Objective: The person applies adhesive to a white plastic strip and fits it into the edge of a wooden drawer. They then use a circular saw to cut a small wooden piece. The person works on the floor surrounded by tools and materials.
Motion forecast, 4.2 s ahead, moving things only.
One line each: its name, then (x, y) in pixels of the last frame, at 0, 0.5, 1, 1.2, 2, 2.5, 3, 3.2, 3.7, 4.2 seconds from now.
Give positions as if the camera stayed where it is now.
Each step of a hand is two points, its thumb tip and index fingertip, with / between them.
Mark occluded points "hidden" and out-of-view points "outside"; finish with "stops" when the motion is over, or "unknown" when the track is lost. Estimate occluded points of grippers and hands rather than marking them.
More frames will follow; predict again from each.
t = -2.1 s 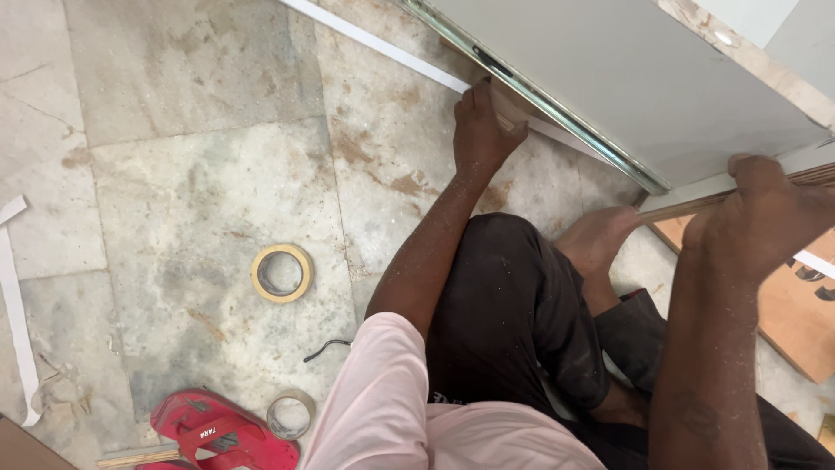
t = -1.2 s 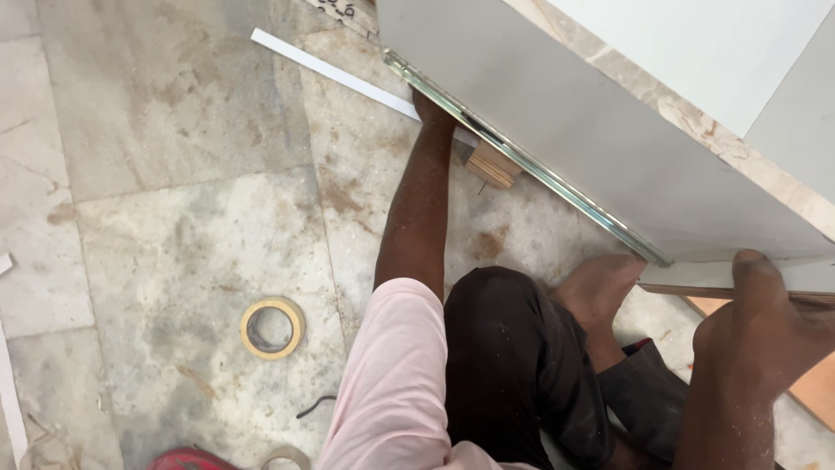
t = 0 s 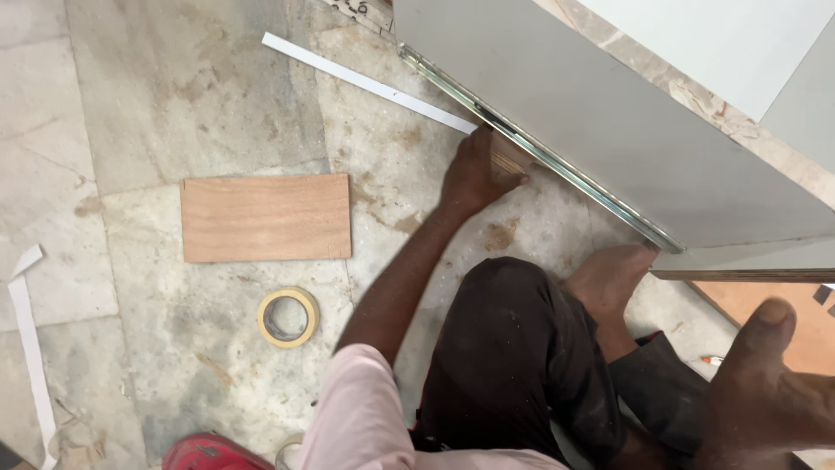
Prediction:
wooden drawer with grey sides and metal slide: (665, 104) (663, 87) (673, 73) (677, 79) (652, 84) (646, 89) (653, 89) (653, 117) (693, 255) (693, 255)
small layered wooden block: (509, 157) (514, 155) (506, 149) (503, 146) (492, 138) (511, 144) (498, 135) (502, 125) stops
left hand: (525, 179)/(491, 115) (534, 160)/(483, 111) (540, 107)/(522, 76) (530, 117)/(515, 88) (508, 161)/(474, 110) (538, 132)/(497, 91) (517, 143)/(476, 95) (443, 173)/(412, 128) (346, 258)/(331, 175) (327, 238)/(322, 148)
right hand: (695, 313)/(796, 279) (652, 160)/(731, 128) (687, 107)/(757, 81) (670, 130)/(740, 90) (649, 141)/(720, 105) (651, 143)/(729, 111) (658, 143)/(725, 89) (681, 143)/(740, 51) (717, 322)/(761, 291) (719, 398)/(745, 380)

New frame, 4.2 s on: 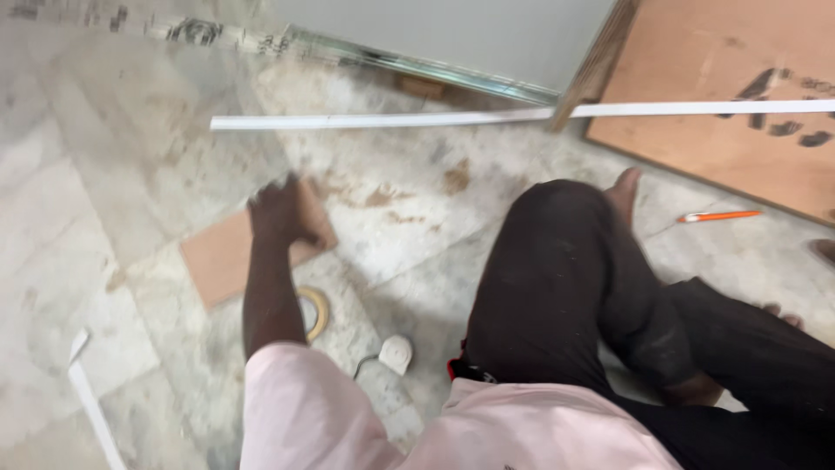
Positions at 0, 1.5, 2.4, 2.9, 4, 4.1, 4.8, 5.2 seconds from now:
small rectangular plywood piece: (258, 243) (360, 274) (367, 263) stops
wooden drawer with grey sides and metal slide: (483, 33) (483, 33) outside outside outside outside outside (416, 4)
left hand: (320, 246)/(291, 171) (398, 216)/(390, 201) (431, 55)/(419, 49) (458, 61)/(445, 52) (453, 71)/(440, 59) (449, 70)/(438, 60) (466, 88)/(445, 70) (449, 95)/(438, 84)

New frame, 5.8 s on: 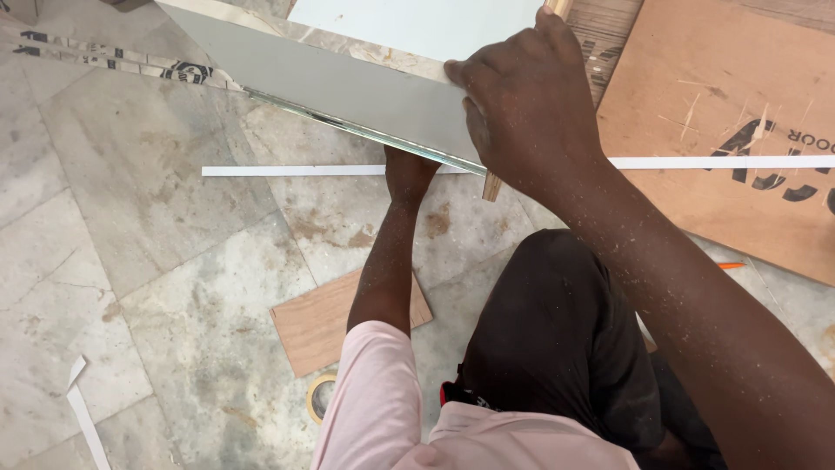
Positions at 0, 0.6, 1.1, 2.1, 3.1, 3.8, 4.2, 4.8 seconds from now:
small rectangular plywood piece: (344, 316) (356, 310) (358, 331) outside (784, 172) (758, 157) (746, 163) (761, 142)
wooden drawer with grey sides and metal slide: (391, 59) (462, 39) stops
left hand: (451, 146)/(420, 115) (388, 325)/(358, 258) (364, 307)/(346, 280) (774, 171)/(773, 181) (633, 214)/(634, 189) (526, 184)/(566, 170) (512, 182)/(562, 164) (597, 183)/(610, 127)
right hand: (469, 98)/(456, 73) (588, 145)/(597, 102) unknown

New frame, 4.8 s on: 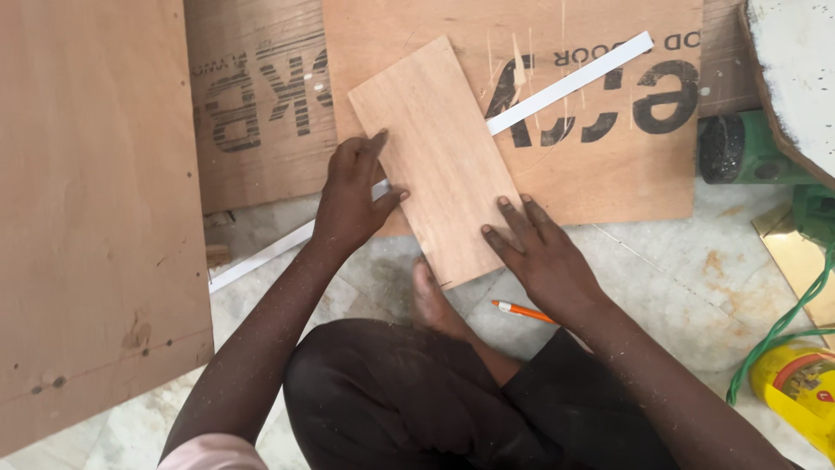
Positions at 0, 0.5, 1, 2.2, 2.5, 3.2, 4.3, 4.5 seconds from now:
small rectangular plywood piece: (441, 162) (439, 160) (470, 165) (421, 232) (443, 187) (464, 158) (428, 150) (426, 146)
long white plastic strip: (381, 189) (324, 219) (314, 240) (425, 168) (303, 240) (303, 240) (371, 190) (373, 189)
left hand: (405, 197)/(382, 132) (452, 202)/(445, 112) (440, 186)/(406, 100) (331, 156)/(361, 142) (358, 149)/(375, 143) (423, 205)/(391, 126) (379, 204)/(379, 155) (386, 206)/(383, 156)
right hand: (527, 256)/(489, 226) (524, 135)/(515, 106) (558, 121)/(560, 115) (606, 93)/(585, 73) (548, 184)/(548, 164) (532, 267)/(538, 179) (499, 258)/(506, 196) (500, 253)/(499, 199)

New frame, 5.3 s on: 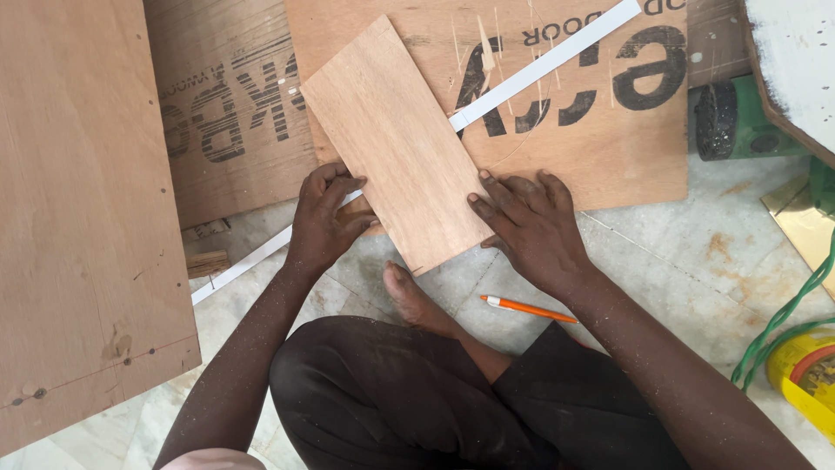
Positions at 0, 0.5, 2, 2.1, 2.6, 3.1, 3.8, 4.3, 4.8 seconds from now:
long white plastic strip: (352, 196) (352, 196) (342, 205) (341, 203) (339, 205) (333, 208) (329, 214) (264, 279) (264, 279)
left hand: (375, 224)/(363, 182) (374, 222)/(363, 181) (388, 185)/(344, 138) (376, 185)/(343, 146) (365, 182)/(346, 136) (366, 181)/(346, 132) (364, 183)/(350, 139) (391, 176)/(355, 141) (452, 192)/(400, 97)

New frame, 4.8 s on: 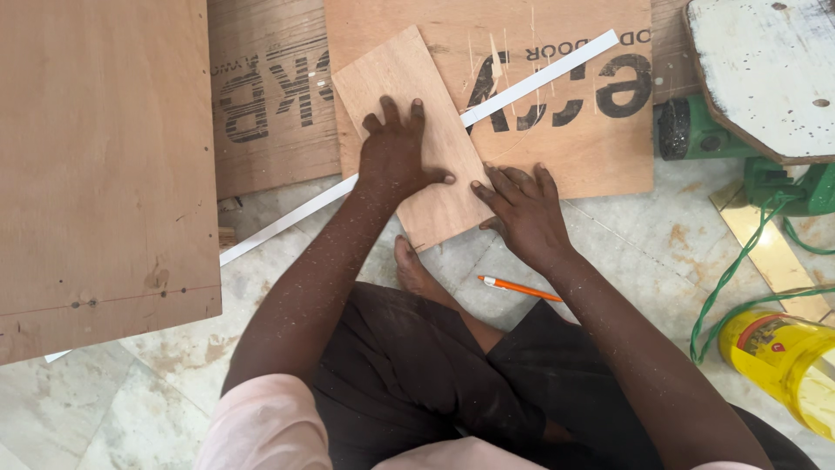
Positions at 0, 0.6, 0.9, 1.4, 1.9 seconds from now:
left hand: (453, 187)/(413, 101) (471, 198)/(411, 100) stops
right hand: (484, 228)/(477, 186) (575, 197)/(576, 178) outside (545, 181)/(527, 190) (543, 181)/(527, 192)

